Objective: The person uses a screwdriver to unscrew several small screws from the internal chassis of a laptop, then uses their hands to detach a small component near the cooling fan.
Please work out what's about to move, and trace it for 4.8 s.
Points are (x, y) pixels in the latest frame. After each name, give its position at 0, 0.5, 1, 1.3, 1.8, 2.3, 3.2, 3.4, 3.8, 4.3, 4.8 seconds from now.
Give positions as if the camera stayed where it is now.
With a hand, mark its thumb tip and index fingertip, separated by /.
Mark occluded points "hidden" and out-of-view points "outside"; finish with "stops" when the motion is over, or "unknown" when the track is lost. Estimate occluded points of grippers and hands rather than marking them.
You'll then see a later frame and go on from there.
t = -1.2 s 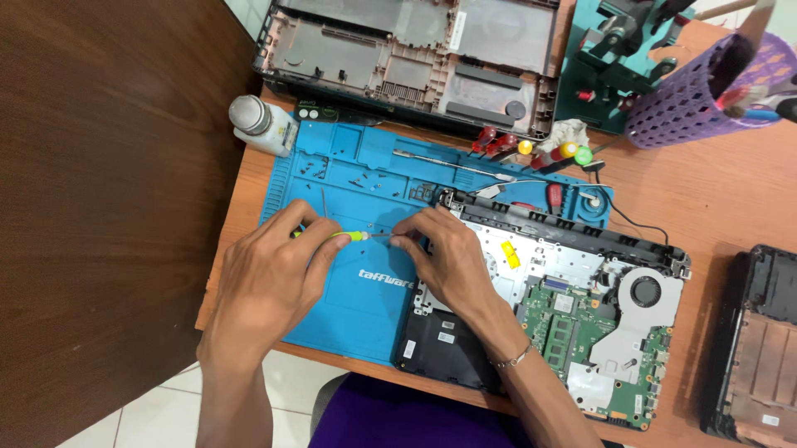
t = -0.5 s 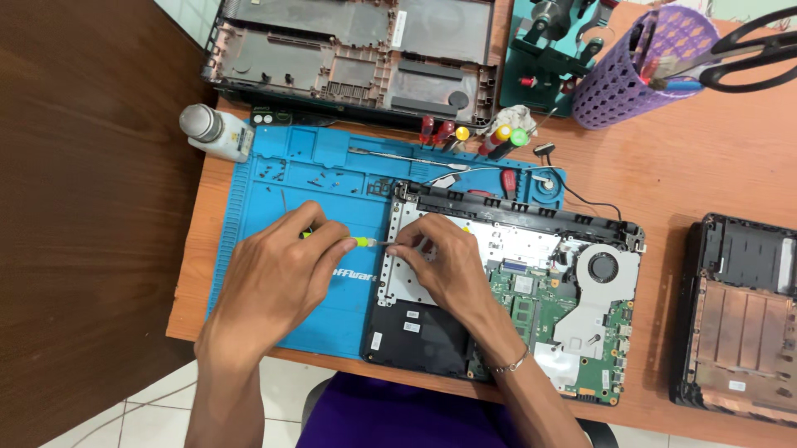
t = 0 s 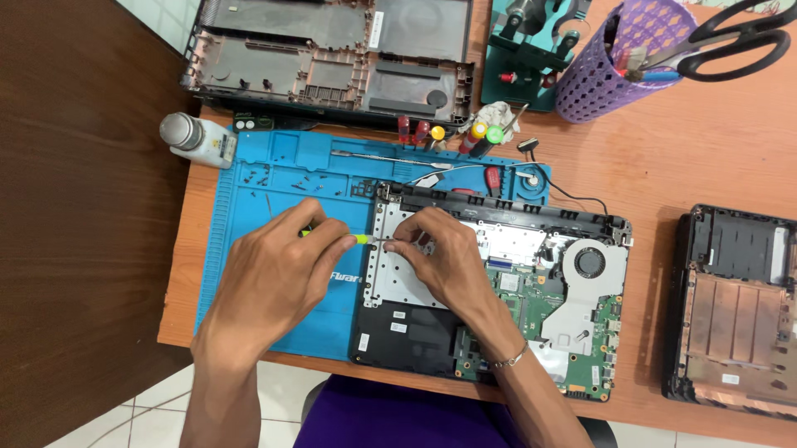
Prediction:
lime green screwdriver: (360, 239) (370, 233) (365, 198) (364, 193) (373, 186) hidden hidden hidden (391, 219) (286, 240) (252, 242)
left hand: (347, 244)/(338, 242) (364, 241)/(352, 236) (371, 203)/(351, 205) (374, 198)/(359, 199) (369, 202)/(378, 194) (386, 207)/(380, 199) (375, 206)/(377, 201) (363, 209)/(368, 201) (371, 226)/(369, 221) (277, 252)/(265, 249) (244, 249)/(241, 245)
right hand: (387, 248)/(399, 239) (394, 245)/(409, 236) (408, 233)/(414, 203) (408, 232)/(414, 203) (407, 231)/(414, 203) (410, 230)/(415, 205) (411, 228)/(415, 204) (413, 228)/(417, 202) (407, 237)/(410, 211) (357, 252)/(369, 244) (337, 239)/(331, 226)

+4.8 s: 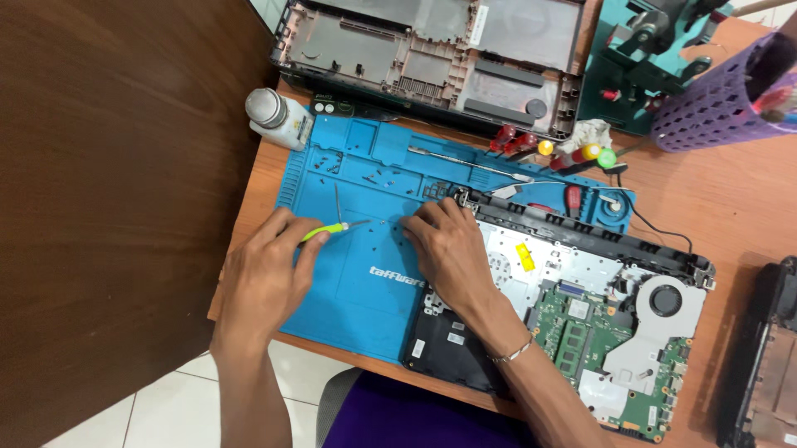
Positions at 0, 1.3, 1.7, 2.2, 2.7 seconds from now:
lime green screwdriver: (331, 229) (335, 242) (334, 240) (353, 253) (409, 265)
left hand: (324, 235)/(318, 230) (326, 249)/(320, 241) (326, 249)/(320, 241) (346, 264)/(339, 253) (402, 273)/(397, 263)
right hand: (409, 236)/(404, 223) (394, 242)/(393, 231) (395, 240)/(390, 227) (401, 250)/(411, 241) (448, 264)/(457, 257)

